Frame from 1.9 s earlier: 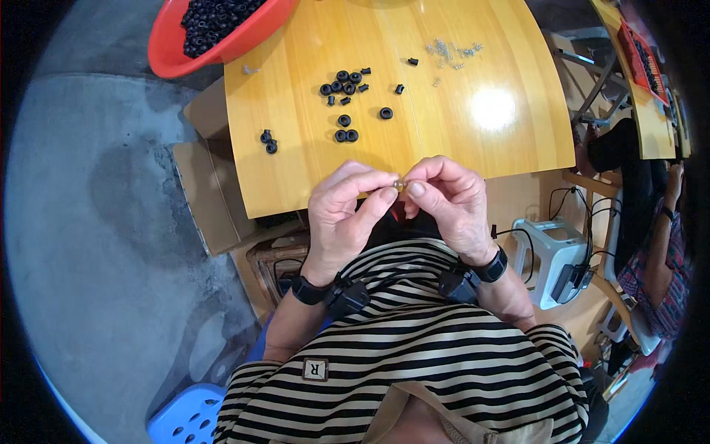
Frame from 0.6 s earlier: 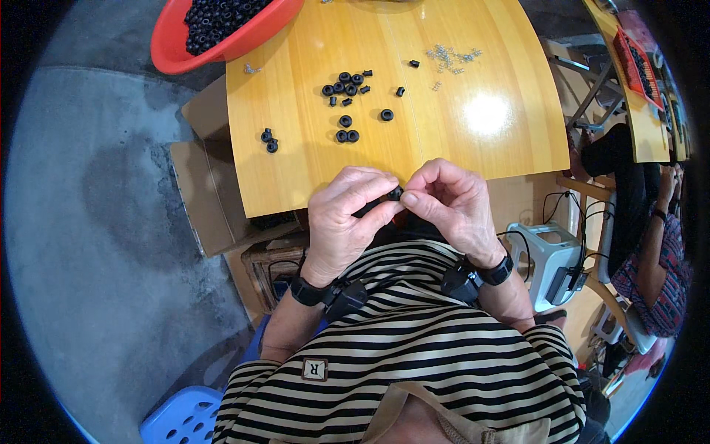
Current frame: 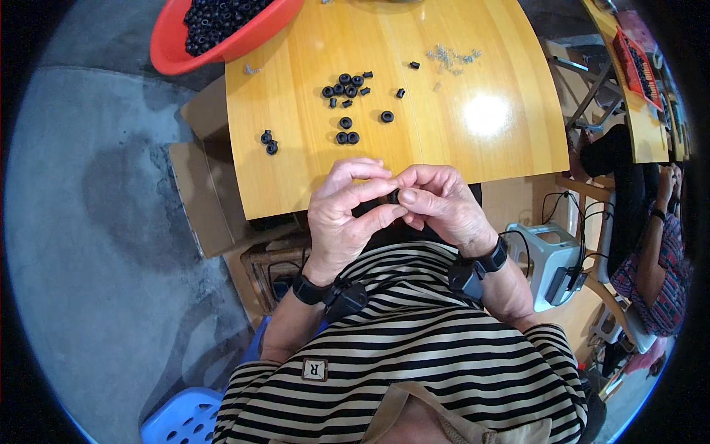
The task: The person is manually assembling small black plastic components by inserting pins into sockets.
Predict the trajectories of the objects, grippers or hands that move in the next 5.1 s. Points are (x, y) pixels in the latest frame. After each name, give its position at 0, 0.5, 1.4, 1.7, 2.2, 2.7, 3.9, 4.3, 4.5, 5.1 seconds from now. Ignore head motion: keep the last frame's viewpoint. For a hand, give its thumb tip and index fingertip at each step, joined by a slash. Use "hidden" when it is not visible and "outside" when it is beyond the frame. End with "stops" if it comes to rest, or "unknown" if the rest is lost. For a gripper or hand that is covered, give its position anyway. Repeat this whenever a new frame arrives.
black round plastic socket: (395, 196) (377, 178) (379, 191) (400, 204) (395, 209) (397, 203) (393, 194) stops
small black plastic pin: (401, 93) (401, 93) (416, 139) (408, 182) (418, 178) (413, 177) (408, 192) (405, 193) stops
tiny metal spring: hidden hidden (380, 190) (401, 204) (397, 209) (399, 203) (394, 194) hidden hidden hidden
left hand: (399, 208)/(393, 183) (381, 189)/(376, 169) (379, 206)/(377, 182) (397, 220)/(398, 193) (397, 223)/(396, 198) (397, 218)/(397, 191) (394, 209)/(388, 182) stops
right hand: (405, 189)/(394, 195) (385, 172)/(386, 182) (417, 136)/(415, 132) (416, 182)/(407, 171) (419, 178)/(414, 168) (415, 186)/(411, 169) (408, 197)/(407, 185) (408, 199)/(407, 187) (407, 200)/(407, 187) (404, 206)/(402, 190)

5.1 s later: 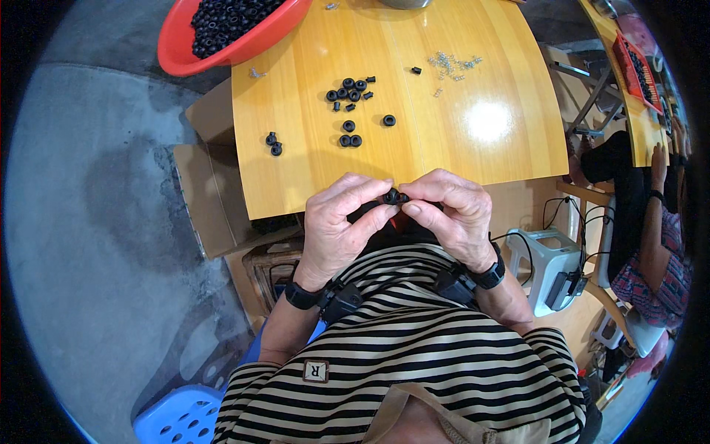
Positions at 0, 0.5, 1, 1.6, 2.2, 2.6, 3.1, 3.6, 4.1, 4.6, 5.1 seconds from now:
black round plastic socket: (392, 196) (393, 197) (393, 194) (394, 192) (400, 196) (400, 196) (400, 198) (402, 199) (408, 208) hidden hidden
left hand: (391, 212)/(389, 183) (393, 210)/(391, 183) (391, 204)/(392, 180) (396, 202)/(394, 180) (401, 207)/(399, 182) (401, 208)/(400, 182) (400, 209)/(401, 183) (401, 209)/(403, 186) (409, 218)/(412, 194) (409, 227)/(410, 208) (409, 233)/(412, 214)
right hand: (405, 206)/(403, 191) (406, 203)/(404, 193) (407, 198)/(406, 188) (407, 193)/(407, 183) (416, 204)/(411, 189) (415, 208)/(412, 191) (416, 205)/(415, 193) (409, 205)/(413, 193) (411, 213)/(406, 208) (399, 224)/(407, 221) (397, 230)/(392, 225)

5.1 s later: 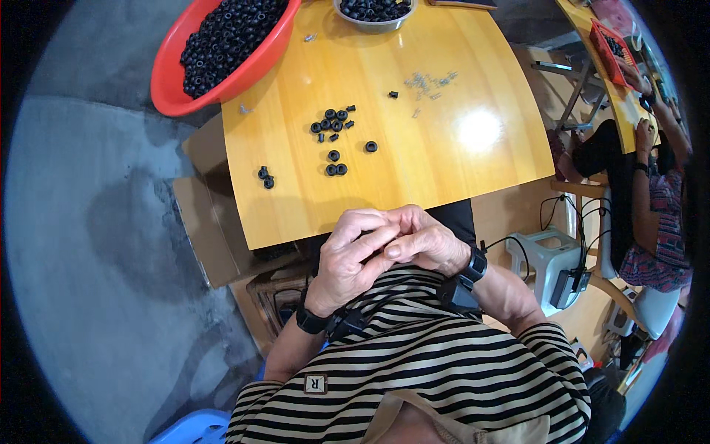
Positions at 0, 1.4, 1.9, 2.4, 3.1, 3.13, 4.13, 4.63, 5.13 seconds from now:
left hand: (398, 252)/(398, 234) (398, 272)/(393, 249) (391, 250)/(387, 224) (376, 232)/(372, 211) (373, 232)/(369, 209) (372, 232)/(369, 208) (369, 230)/(362, 203) (372, 233)/(365, 208) (375, 235)/(367, 209)
right hand: (384, 251)/(380, 246) (383, 266)/(388, 263) (384, 237)/(380, 237) (380, 223)/(379, 225) (381, 223)/(375, 219) (382, 221)/(375, 217) (383, 224)/(371, 206) (384, 226)/(376, 211) (388, 229)/(382, 213)

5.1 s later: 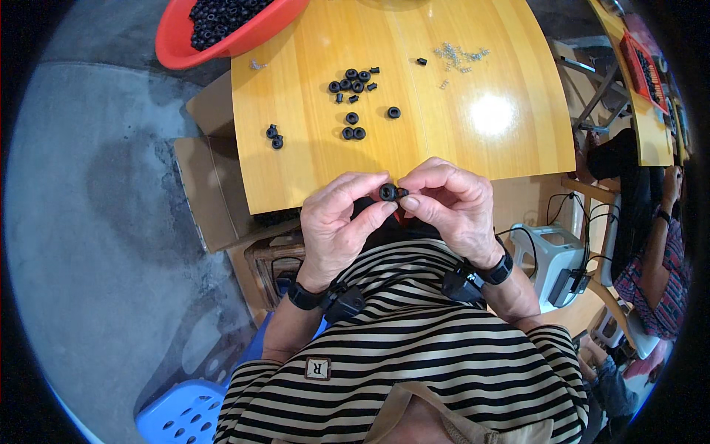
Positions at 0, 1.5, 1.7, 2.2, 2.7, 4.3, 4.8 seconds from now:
black round plastic socket: (387, 192) (397, 203) (392, 203) (402, 200) (402, 199) (413, 207) hidden
small black plastic pin: (402, 193) (415, 193) (420, 199) (418, 196) (416, 198) hidden hidden
left hand: (392, 208)/(386, 178) (394, 218)/(396, 186) (391, 219)/(394, 186) (400, 216)/(402, 186) (403, 215)/(402, 186) (414, 222)/(417, 195) (404, 221)/(406, 200)
right hand: (407, 203)/(403, 185) (425, 195)/(417, 184) (427, 201)/(421, 188) (427, 202)/(421, 189) (424, 202)/(419, 188) (419, 218)/(403, 205) (400, 211)/(407, 220)

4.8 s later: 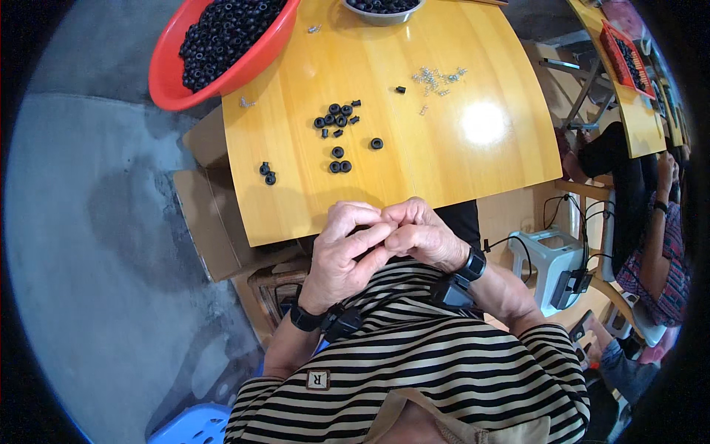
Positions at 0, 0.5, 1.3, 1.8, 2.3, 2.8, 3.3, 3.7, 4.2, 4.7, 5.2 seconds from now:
black round plastic socket: hidden hidden hidden hidden (276, 205) (269, 186) stops
small black plastic pin: hidden hidden hidden hidden (279, 198) (274, 183) stops
black round plastic socket: (376, 143) (376, 143) (376, 143) (376, 143) (376, 143) (376, 143) (387, 164) (383, 211) (382, 210) (376, 199) (376, 203)
tiny metal spring: (424, 110) (424, 110) (424, 110) (424, 110) (424, 110) (424, 110) (424, 110) (424, 110) (424, 110) (424, 112) (409, 155)
left hand: (392, 246)/(391, 227) (396, 252)/(397, 236) (397, 269)/(397, 257) (390, 265)/(389, 246) (287, 206)/(278, 197) (277, 193)/(262, 181) (359, 206)/(350, 185) (389, 218)/(383, 195) (386, 220)/(379, 197) (375, 211)/(371, 191) (375, 214)/(371, 194)
right hand: (387, 237)/(395, 244) (388, 248)/(392, 248) (384, 272)/(389, 268) (377, 254)/(382, 261) (395, 190)/(398, 203) (393, 150)/(398, 146) (392, 159)/(390, 165) (395, 193)/(395, 212) (389, 199)/(391, 218) (431, 121)/(428, 114) (414, 155)/(413, 154)

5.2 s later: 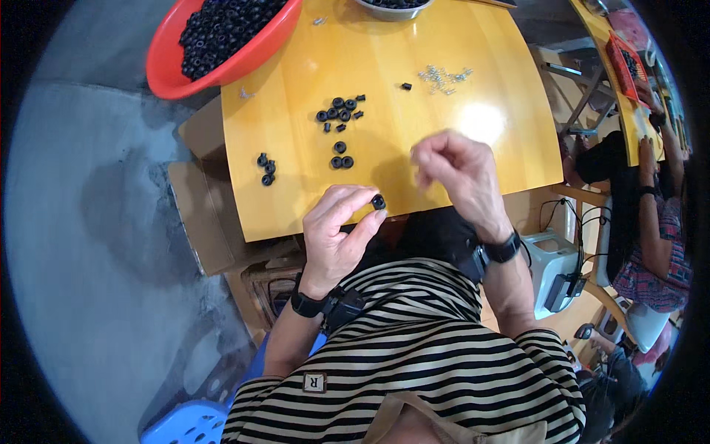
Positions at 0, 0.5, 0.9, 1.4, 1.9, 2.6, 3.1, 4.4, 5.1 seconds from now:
black round plastic socket: (378, 202) (386, 216) (389, 221) (386, 225) (389, 224) (369, 215) (357, 209) (393, 227) (392, 224)
small black plastic pin: (358, 114) (358, 114) (358, 114) (358, 114) (358, 114) (358, 114) (360, 116) (409, 185) (402, 197)
tiny metal spring: (415, 154) (391, 217) (391, 219) (391, 221) (391, 224) (371, 215) (359, 209) (394, 227) (393, 224)
left hand: (376, 214)/(373, 192) (388, 223)/(384, 208) (389, 225)/(387, 209) (394, 229)/(385, 212) (392, 231)/(387, 211) (371, 221)/(365, 203) (364, 221)/(356, 201) (394, 239)/(392, 214) (393, 236)/(393, 210)
right hand: (419, 154)/(417, 153) (397, 214)/(396, 211) (394, 216)/(401, 209) (392, 220)/(405, 212) (411, 194)/(399, 209) (368, 202)/(376, 219) (370, 124)/(366, 118) (413, 188)/(408, 179) (408, 200)/(404, 189)

